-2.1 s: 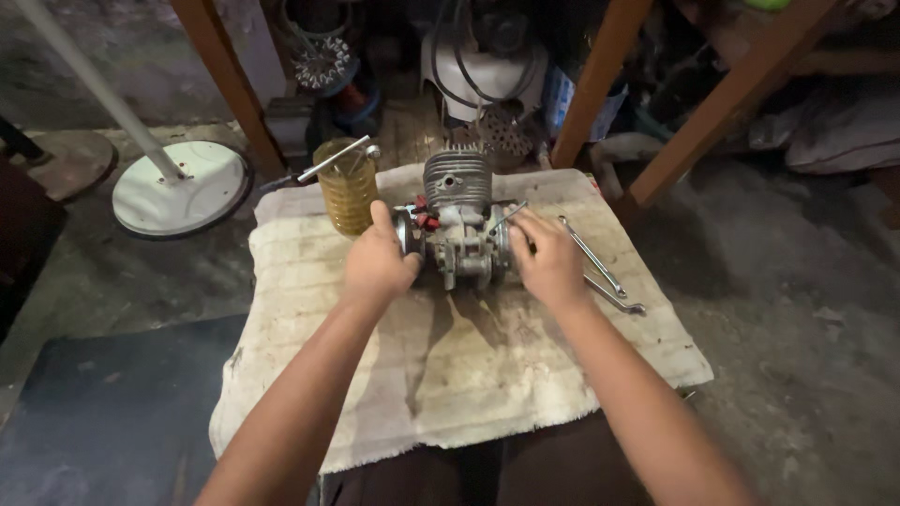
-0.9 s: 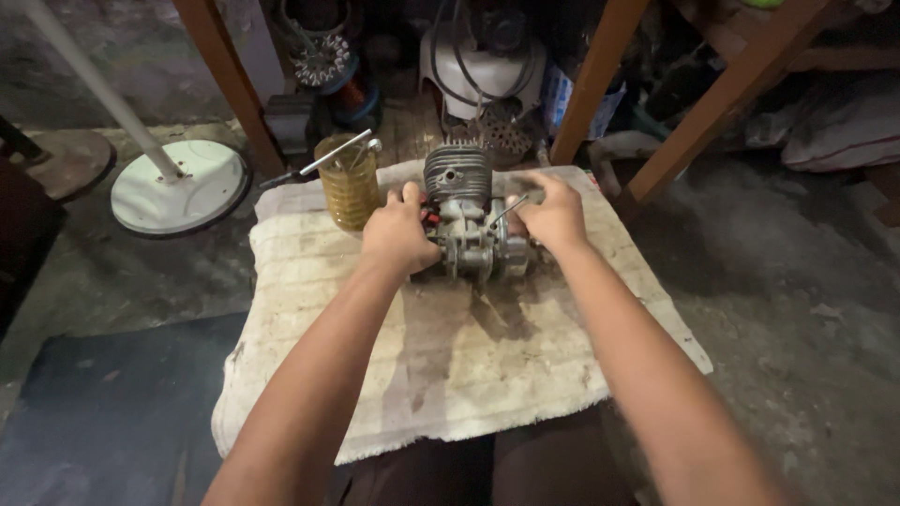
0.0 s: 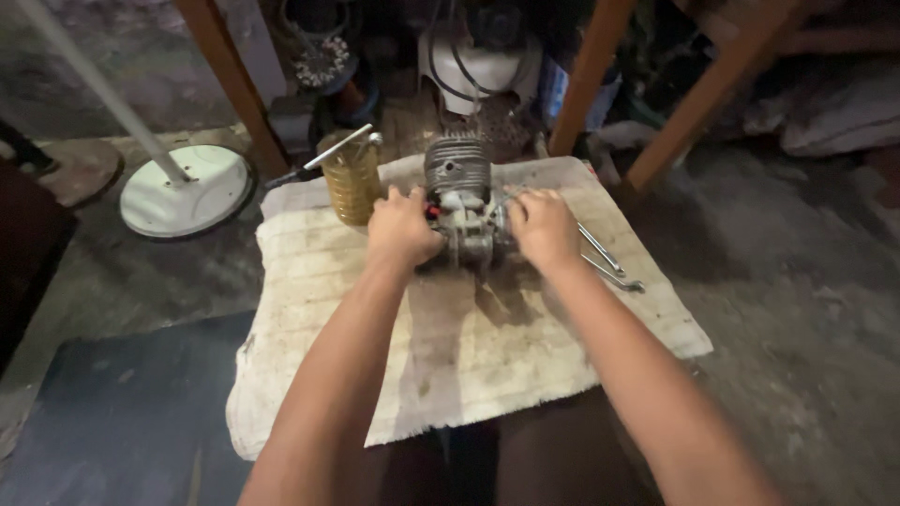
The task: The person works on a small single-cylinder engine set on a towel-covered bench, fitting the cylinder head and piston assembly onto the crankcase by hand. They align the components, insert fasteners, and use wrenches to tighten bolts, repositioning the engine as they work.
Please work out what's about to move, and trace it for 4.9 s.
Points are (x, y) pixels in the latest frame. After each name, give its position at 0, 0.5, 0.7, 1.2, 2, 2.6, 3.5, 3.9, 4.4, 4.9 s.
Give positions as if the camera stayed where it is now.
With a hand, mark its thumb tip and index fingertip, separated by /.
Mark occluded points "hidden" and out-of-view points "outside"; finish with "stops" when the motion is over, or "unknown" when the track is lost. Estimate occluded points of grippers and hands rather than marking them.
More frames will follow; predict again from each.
small single-cylinder engine: (460, 207) (457, 200) (456, 195) (453, 190) (453, 196) (456, 201) (458, 213) (460, 220) stops
left hand: (434, 239)/(420, 196) (450, 231)/(477, 197) (477, 257)/(499, 215) (500, 235)/(474, 203) (467, 244)/(464, 231) (487, 262)/(470, 246) (480, 261)/(470, 245) (443, 209)/(423, 204) (441, 205)/(417, 211) (445, 203)/(419, 211)
right hand: (509, 202)/(510, 197) (507, 193)/(508, 192) (510, 189)/(507, 183) (506, 193)/(502, 174) (498, 196)/(498, 187) (501, 184)/(505, 177) (504, 215)/(502, 206) (501, 200)/(501, 196) (496, 189)/(505, 181) (491, 189)/(507, 196)

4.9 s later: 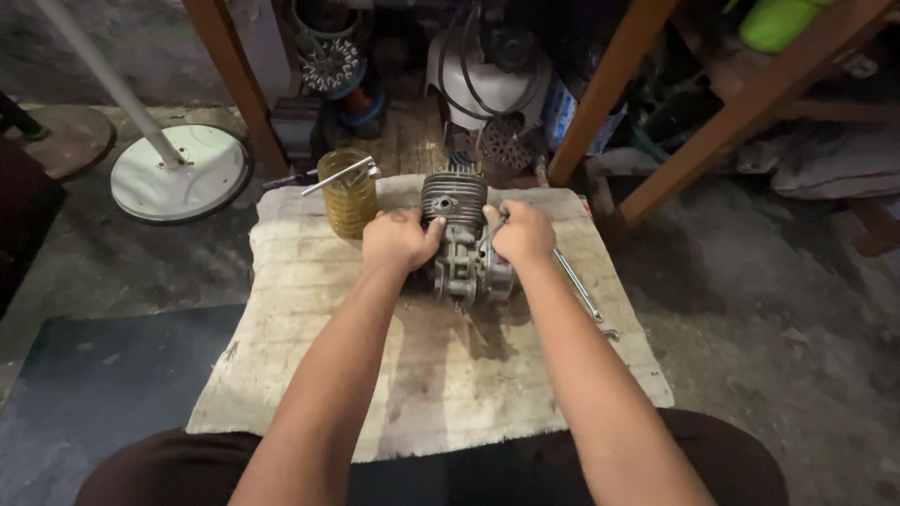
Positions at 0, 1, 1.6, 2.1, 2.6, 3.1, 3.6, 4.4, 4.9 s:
reddish piece of sandpaper: hidden hidden hidden hidden (543, 229) (509, 223) (523, 254) (500, 232) (505, 220)
left hand: (441, 219)/(415, 222) (426, 222)/(411, 220) (421, 222)/(410, 219) (422, 228)/(410, 222) (432, 226)/(414, 218) (434, 228)/(414, 219) (430, 228)/(415, 217) stops
right hand: (488, 208)/(502, 216) (494, 215)/(508, 225) (496, 206)/(507, 215) (492, 208)/(505, 216) (525, 200)/(532, 198) (495, 227)/(501, 220) (509, 230)/(517, 210) (489, 254)/(489, 213) (500, 220)/(494, 207)

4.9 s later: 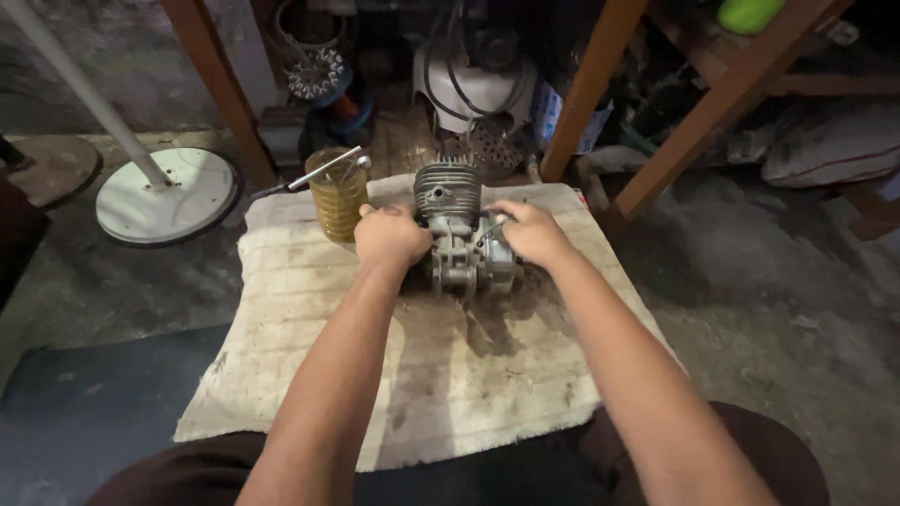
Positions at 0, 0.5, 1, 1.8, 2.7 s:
right hand: (496, 219)/(488, 207) (507, 230)/(501, 218) (499, 208)/(504, 209) (510, 225)/(513, 225) (496, 197)/(506, 203)

